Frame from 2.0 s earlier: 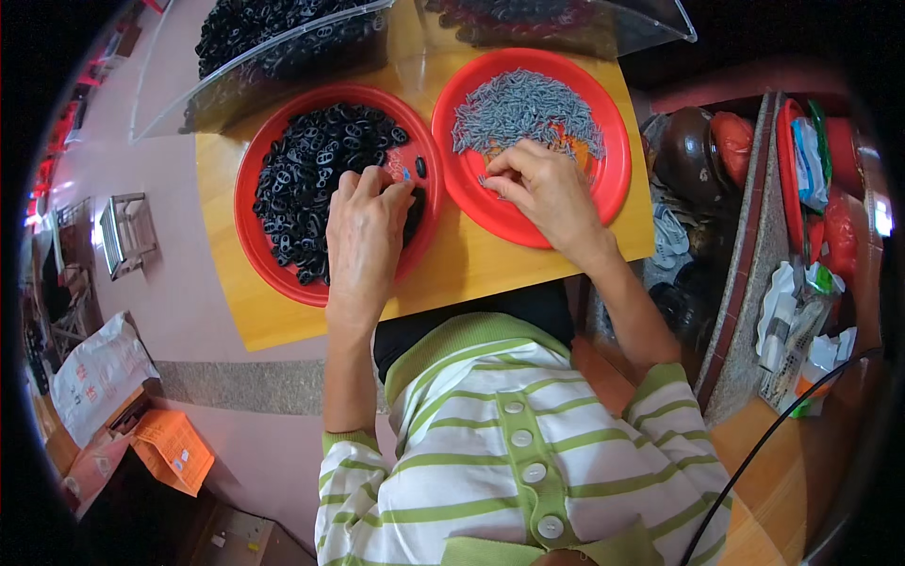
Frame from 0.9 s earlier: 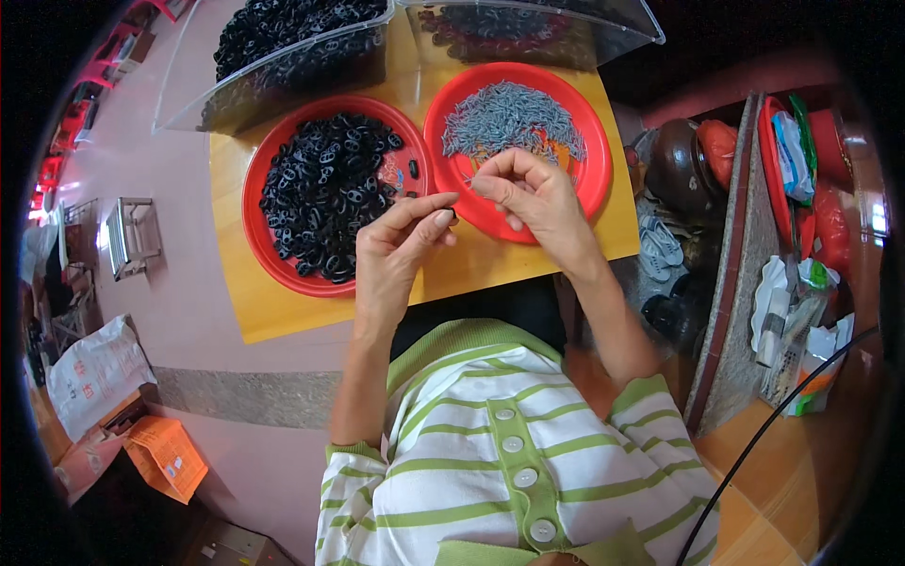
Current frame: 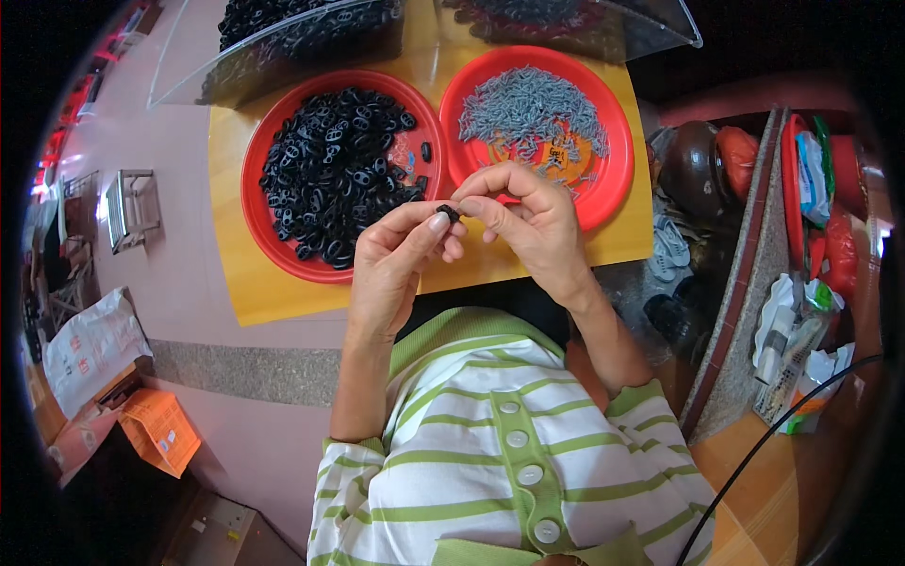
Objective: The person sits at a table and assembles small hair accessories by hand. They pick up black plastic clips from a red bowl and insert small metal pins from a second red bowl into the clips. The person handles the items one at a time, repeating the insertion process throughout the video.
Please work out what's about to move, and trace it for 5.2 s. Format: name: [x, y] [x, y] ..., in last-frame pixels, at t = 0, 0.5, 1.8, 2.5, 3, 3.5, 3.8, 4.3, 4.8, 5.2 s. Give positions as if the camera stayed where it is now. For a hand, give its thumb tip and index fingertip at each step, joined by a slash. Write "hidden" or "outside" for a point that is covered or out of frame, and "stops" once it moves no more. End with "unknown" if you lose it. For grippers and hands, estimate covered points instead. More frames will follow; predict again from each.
black plastic clip half: [447, 214] [446, 213] [430, 207] [412, 202] [407, 201] [436, 200] [446, 199] [449, 196] [440, 197] [438, 194]
small metal pin: [457, 208] [453, 209] [438, 208] hidden hidden hidden hidden hidden hidden hidden
black plastic clip half: [426, 151] [426, 151] [426, 151] [433, 162] [439, 171] [461, 186] [459, 193] [457, 192] [445, 195] [443, 193]
left hand: [436, 219]/[453, 209] [434, 218]/[449, 209] [425, 216]/[436, 201] [406, 210]/[417, 201] [401, 208]/[412, 198] [431, 208]/[442, 201] [440, 205]/[448, 201] [446, 204]/[455, 198] [422, 198]/[433, 197] [416, 196]/[427, 171]
right hand: [473, 199]/[467, 196] [470, 201]/[465, 198] [452, 202]/[454, 195] [431, 159]/[434, 142] [444, 178]/[441, 165] [479, 188]/[470, 168] [477, 196]/[468, 178] [472, 200]/[465, 186] [453, 214]/[452, 183] [453, 216]/[453, 185]

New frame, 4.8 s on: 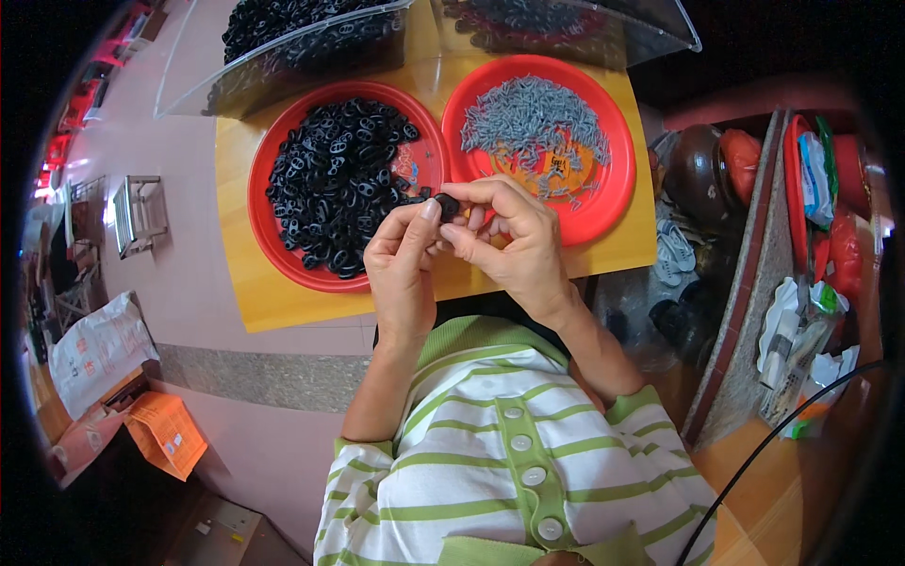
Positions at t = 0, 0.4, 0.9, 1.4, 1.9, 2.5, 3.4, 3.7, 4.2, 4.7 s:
black plastic clip half: [443, 208] [441, 206] [443, 247] [438, 241] [420, 221] [428, 234] [608, 1] hidden hidden hidden
black plastic clip half: [448, 207] [446, 204] [446, 244] [439, 240] [421, 218] [429, 231] outside hidden hidden hidden
left hand: [425, 209]/[436, 208] [420, 208]/[430, 183] [438, 252]/[435, 230] [430, 248]/[428, 234] [413, 239]/[406, 204] [422, 246]/[417, 217] [393, 190]/[391, 172] [402, 195]/[400, 175] [395, 185]/[394, 170] [415, 216]/[418, 211]
right hand: [456, 225]/[454, 195] [456, 227]/[455, 196] [450, 263]/[456, 238] [443, 257]/[445, 238] [434, 239]/[431, 208] [444, 244]/[445, 223] [609, 18]/outside [609, 29]/[615, 14] [495, 182]/[499, 177] [504, 174]/[510, 165]

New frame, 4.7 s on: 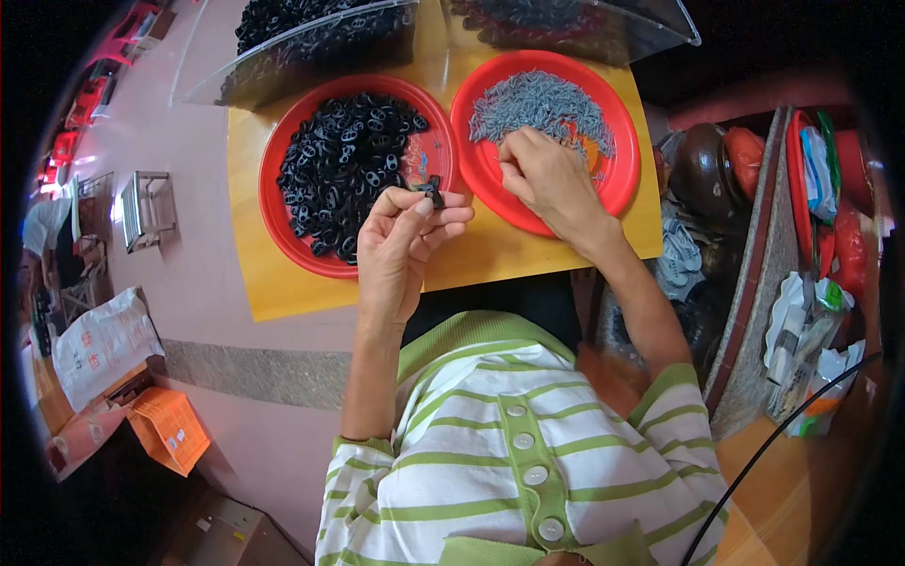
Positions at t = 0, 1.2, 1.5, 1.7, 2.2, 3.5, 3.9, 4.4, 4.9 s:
black plastic clip half: [431, 195] [462, 211] [459, 214] [459, 224] [459, 214] [429, 222] [426, 219] [423, 204] [437, 204]
small metal pin: hidden [469, 203] [466, 208] [466, 219] [468, 209] [437, 220] [435, 217] hidden hidden
black plastic clip half: hidden hidden hidden hidden hidden hidden [401, 157] [457, 183] [461, 194]
left hand: [423, 201]/[426, 196] [456, 218]/[469, 202] [451, 220]/[466, 208] [454, 226]/[468, 219] [452, 216]/[469, 214] [426, 224]/[437, 219] [421, 221]/[434, 217] [420, 209]/[430, 199] [433, 209]/[442, 197]
right hand: [510, 164]/[515, 156] [481, 198]/[472, 192] [477, 204]/[470, 199] [476, 212]/[470, 212] [482, 204]/[474, 200] [390, 162]/[416, 155] [397, 165]/[411, 156] [466, 192]/[455, 170] [472, 194]/[461, 168]

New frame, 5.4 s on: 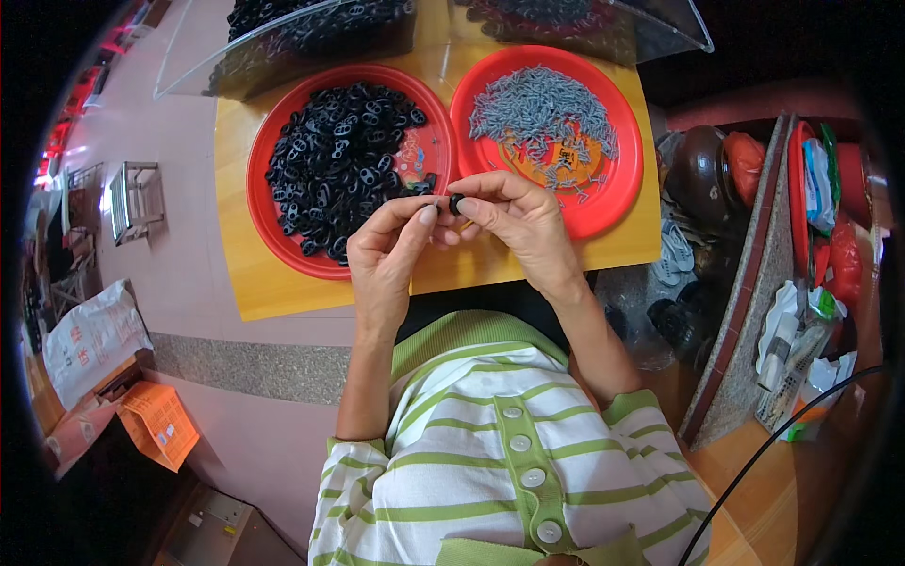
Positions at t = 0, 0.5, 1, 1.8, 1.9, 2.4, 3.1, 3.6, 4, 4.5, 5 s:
black plastic clip half: [434, 208] [431, 210] [440, 207] [447, 203] [448, 203] [436, 199] [446, 212] [444, 234] [591, 6] hidden hidden
black plastic clip half: [457, 204] [454, 197] [450, 200] [451, 198] [452, 199] [440, 198] [449, 211] [447, 234] [594, 6] hidden hidden
left hand: [428, 211]/[441, 201] [433, 217]/[443, 206] [434, 215]/[444, 204] [441, 212]/[450, 199] [442, 210]/[451, 198] [417, 206]/[428, 201] [431, 225]/[434, 197] [431, 242]/[434, 224] [425, 186]/[424, 163] [425, 189]/[428, 171] [428, 190]/[424, 185]
right hand: [468, 205]/[458, 187] [470, 202]/[457, 184] [466, 203]/[455, 187] [467, 208]/[461, 197] [467, 209]/[462, 197] [447, 222]/[446, 185] [453, 234]/[454, 204] [447, 246]/[448, 233] [595, 24]/[597, 4] [535, 97]/[539, 92] [501, 164]/[508, 158]

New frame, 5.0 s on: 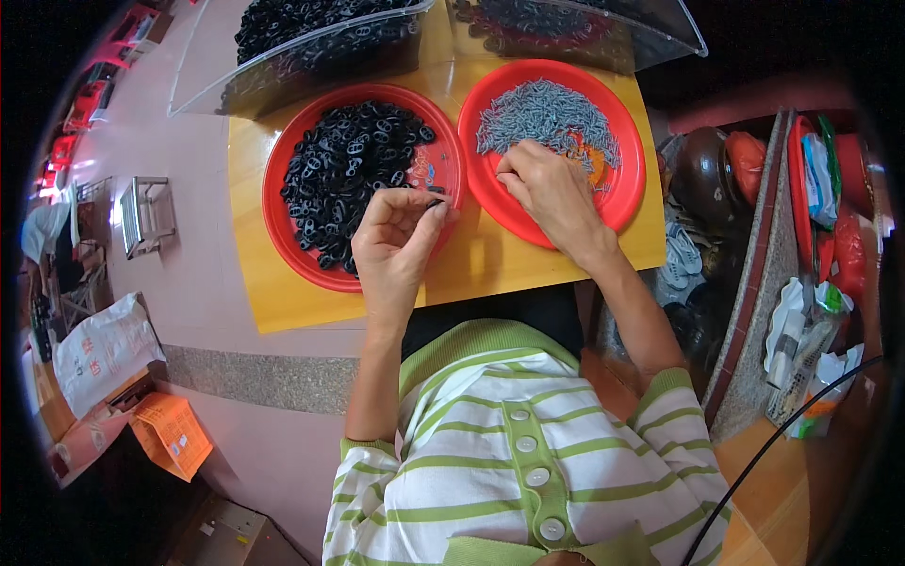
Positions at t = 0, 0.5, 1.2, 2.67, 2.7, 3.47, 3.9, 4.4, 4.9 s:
black plastic clip half: [434, 204] [452, 223] [473, 227] [458, 236] [459, 235] [449, 239] [421, 256] [416, 259] [408, 232]
small metal pin: hidden hidden [484, 217] [459, 228] [461, 228] [458, 238] [434, 255] [428, 257] [418, 228]
left hand: [438, 206]/[434, 201] [450, 227]/[451, 208] [469, 229]/[479, 216] [451, 236]/[466, 228] [451, 236]/[464, 228] [450, 246]/[461, 237] [426, 261]/[436, 254] [419, 263]/[431, 253] [409, 241]/[423, 222]
right hand: [506, 177]/[513, 171] [514, 179]/[516, 169] [498, 213]/[488, 208] [474, 229]/[464, 222] [474, 229]/[464, 222] [469, 234]/[465, 230] [446, 225]/[443, 220] [431, 216]/[428, 205] [451, 214]/[443, 199]

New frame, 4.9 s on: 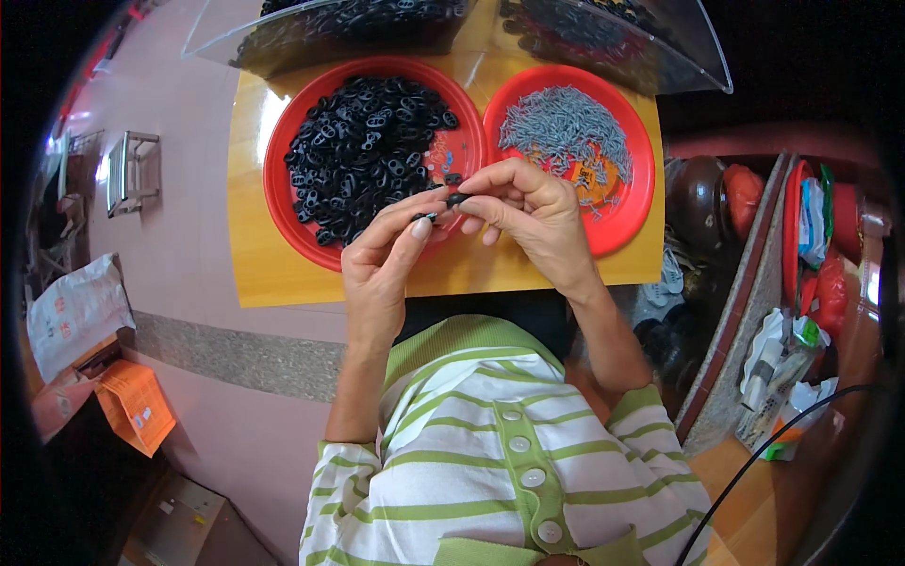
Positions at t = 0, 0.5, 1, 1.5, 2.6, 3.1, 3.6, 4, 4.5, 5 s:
black plastic clip half: [424, 216] [460, 218] [465, 223] [466, 222] [480, 223] [478, 211] [480, 215] [490, 229] [479, 265] [566, 90]
small metal pin: [436, 214] [470, 215] [477, 224] hidden hidden hidden hidden hidden hidden hidden
black plastic clip half: [457, 200] [504, 200] [498, 216] [488, 219] [486, 222] [482, 209] [485, 214] [494, 228] [482, 265] [569, 91]
left hand: [424, 226]/[441, 208] [457, 225]/[467, 209] [470, 231]/[474, 220] [467, 233]/[471, 218] [473, 232]/[480, 221] [463, 213]/[478, 211] [465, 220]/[477, 220] [478, 240]/[483, 202] [471, 270]/[472, 252] [432, 198]/[435, 170]
right hand: [473, 204]/[466, 187] [512, 213]/[509, 183] [509, 230]/[498, 201] [501, 231]/[491, 204] [500, 232]/[486, 213] [497, 226]/[497, 201] [489, 237]/[497, 202] [498, 249]/[504, 224] [482, 280]/[486, 260] [572, 109]/[571, 82]

